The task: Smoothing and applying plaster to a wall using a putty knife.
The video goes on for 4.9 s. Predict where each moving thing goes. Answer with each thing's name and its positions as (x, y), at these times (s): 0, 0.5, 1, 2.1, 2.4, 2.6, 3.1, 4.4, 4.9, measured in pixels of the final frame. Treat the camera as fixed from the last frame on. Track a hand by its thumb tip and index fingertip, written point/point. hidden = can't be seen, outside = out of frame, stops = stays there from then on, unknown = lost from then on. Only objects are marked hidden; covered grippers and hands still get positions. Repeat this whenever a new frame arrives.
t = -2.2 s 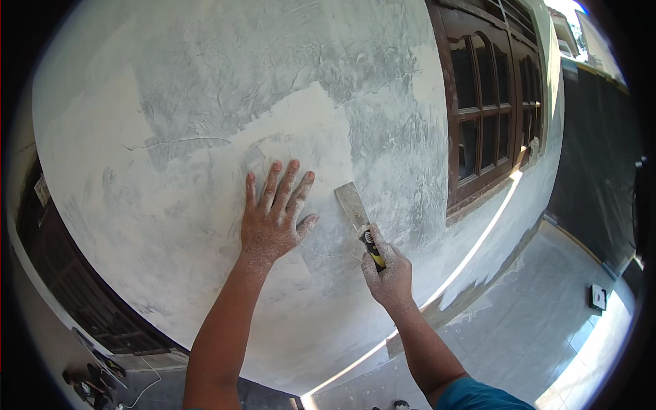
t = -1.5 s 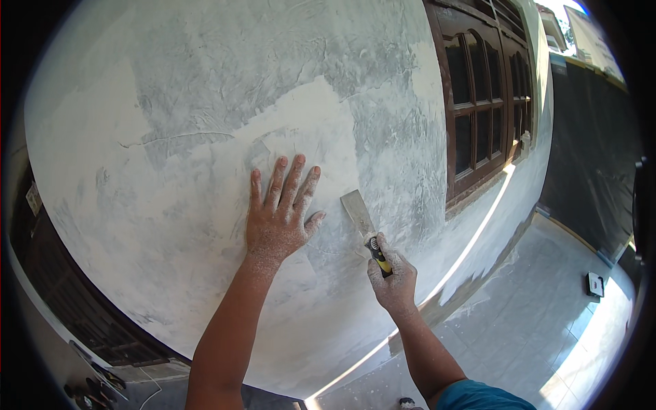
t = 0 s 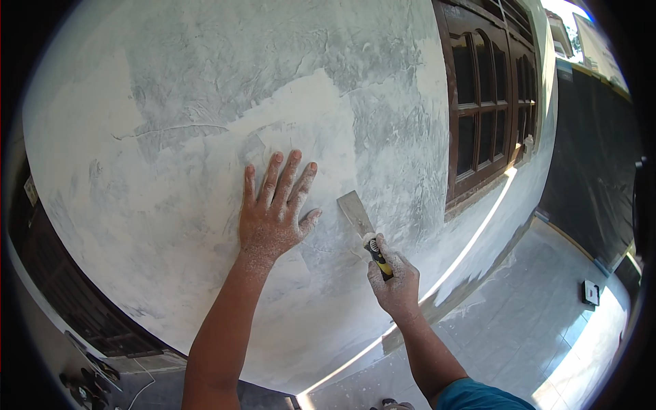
putty knife with black and yellow handle: (366, 235) (361, 228) (352, 222) (355, 215) (358, 214) (362, 222) (360, 229) (363, 223) (363, 213)
left hand: (313, 212)/(312, 165) (305, 213)/(300, 172) (301, 214)/(291, 178) unknown
right hand: (373, 264)/(379, 234) (364, 262)/(373, 227) (358, 260)/(368, 223) (362, 255)/(371, 217) (363, 255)/(373, 217) (366, 259)/(376, 224) (365, 260)/(372, 224) (370, 257)/(377, 222) (371, 250)/(377, 214)

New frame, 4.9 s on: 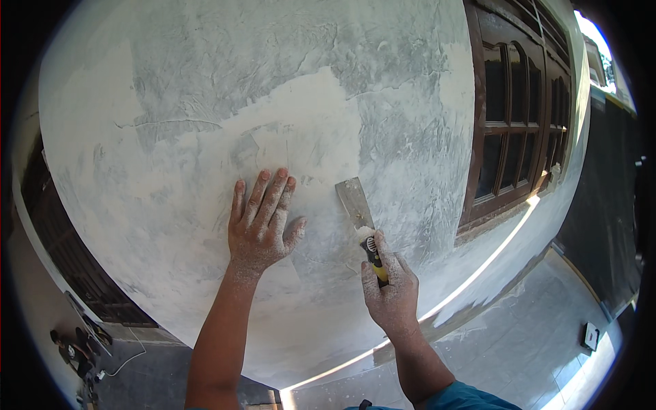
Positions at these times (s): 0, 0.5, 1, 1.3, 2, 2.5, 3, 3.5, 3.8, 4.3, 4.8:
putty knife with black and yellow handle: (364, 230) (367, 242) (361, 221) (357, 226) (354, 232) (355, 234) (353, 223) (353, 243) (359, 231) (374, 240) (377, 225)
right hand: (366, 270)/(379, 232) (368, 278)/(381, 242) (365, 265)/(378, 229) (360, 271)/(373, 234) (355, 269)/(370, 231) (355, 273)/(370, 234) (354, 268)/(369, 228) (353, 277)/(368, 243) (363, 273)/(376, 241) (372, 272)/(389, 239) (377, 261)/(390, 227)

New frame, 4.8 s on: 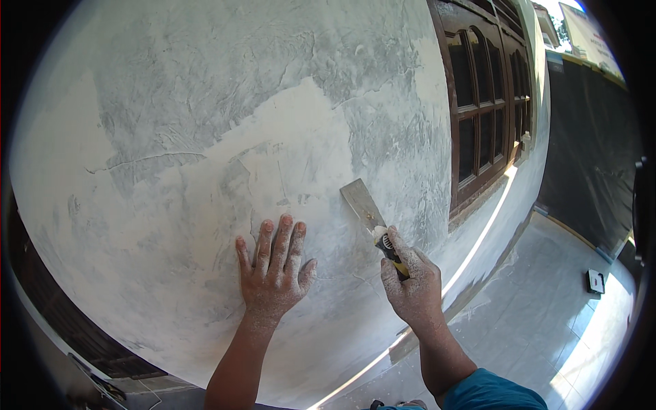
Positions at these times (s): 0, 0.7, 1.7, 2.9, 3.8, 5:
putty knife with black and yellow handle: (377, 229) (366, 215) (354, 243) (366, 214) (374, 214) (356, 206)
left hand: (308, 262)/(298, 227) (306, 262)/(298, 230) (366, 258)/(370, 262) (380, 221)/(389, 237) (379, 213)/(390, 228) (367, 216)/(380, 232)
right hand: (384, 264)/(391, 228) (376, 255)/(384, 219) (384, 204)/(373, 185) unknown

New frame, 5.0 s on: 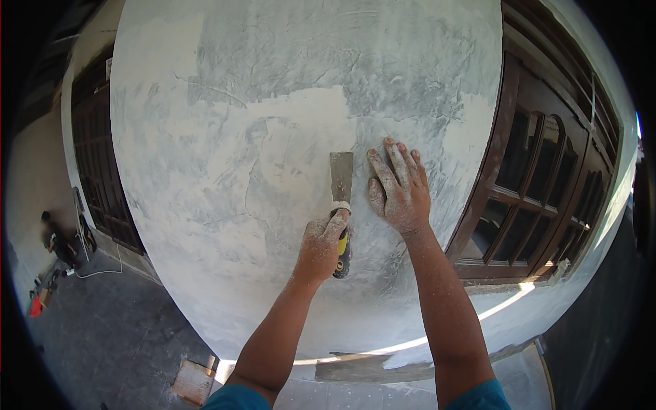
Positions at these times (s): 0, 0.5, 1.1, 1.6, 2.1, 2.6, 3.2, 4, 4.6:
putty knife with black and yellow handle: (340, 206) (338, 222) (335, 228) (330, 210) (327, 225) (324, 234) (331, 244) (324, 271) (319, 267)
left hand: (342, 218)/(348, 240) (343, 224)/(347, 243) (336, 229)/(344, 246) (332, 219)/(335, 242) (330, 228)/(332, 251) (324, 253)/(328, 246) (331, 245)/(338, 261) (326, 272)/(330, 289) (323, 270)/(325, 281)

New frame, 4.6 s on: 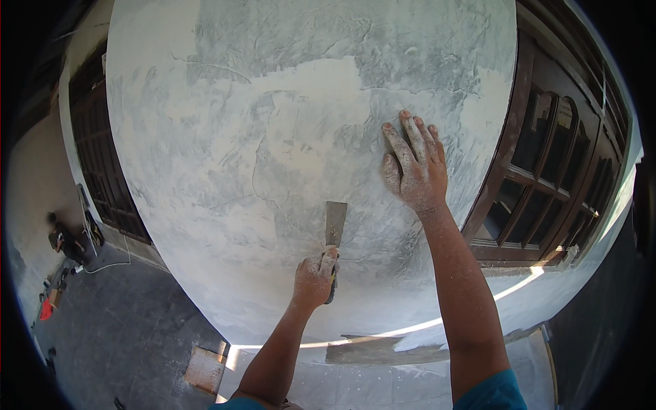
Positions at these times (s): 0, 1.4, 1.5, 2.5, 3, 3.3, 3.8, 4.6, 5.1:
putty knife with black and yellow handle: (332, 248) (340, 241) (339, 241) (335, 272) (328, 276) (327, 271) (330, 286) (334, 288) (342, 282)
left hand: (336, 252)/(338, 263) (340, 250)/(342, 270) (340, 247)/(343, 269) (334, 273)/(339, 289) (330, 279)/(331, 290) (328, 278)/(329, 289) (331, 289)/(330, 301) (293, 249)/(294, 227) (288, 242)/(288, 219)

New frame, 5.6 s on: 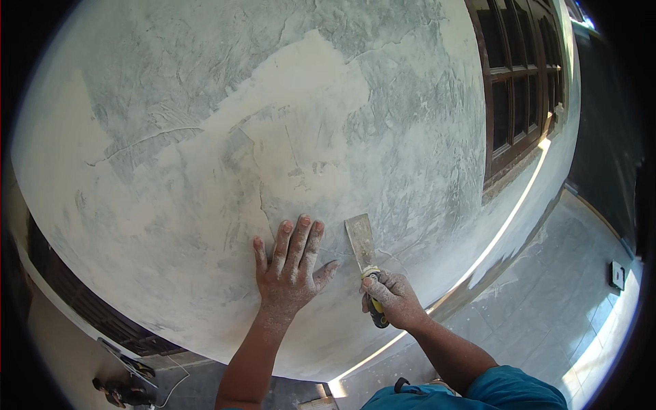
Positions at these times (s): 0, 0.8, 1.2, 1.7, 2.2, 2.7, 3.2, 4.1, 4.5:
putty knife with black and yellow handle: (368, 269) (370, 240) (369, 248) (364, 209) (367, 221) (356, 185) (355, 221) (358, 187) (358, 218)
right hand: (363, 276)/(364, 291) (364, 251)/(361, 271) (365, 255)/(361, 276) (361, 221)/(357, 246) (362, 228)/(359, 253) (350, 198)/(347, 221) (350, 233)/(347, 252) (354, 204)/(353, 230) (352, 231)/(350, 250)

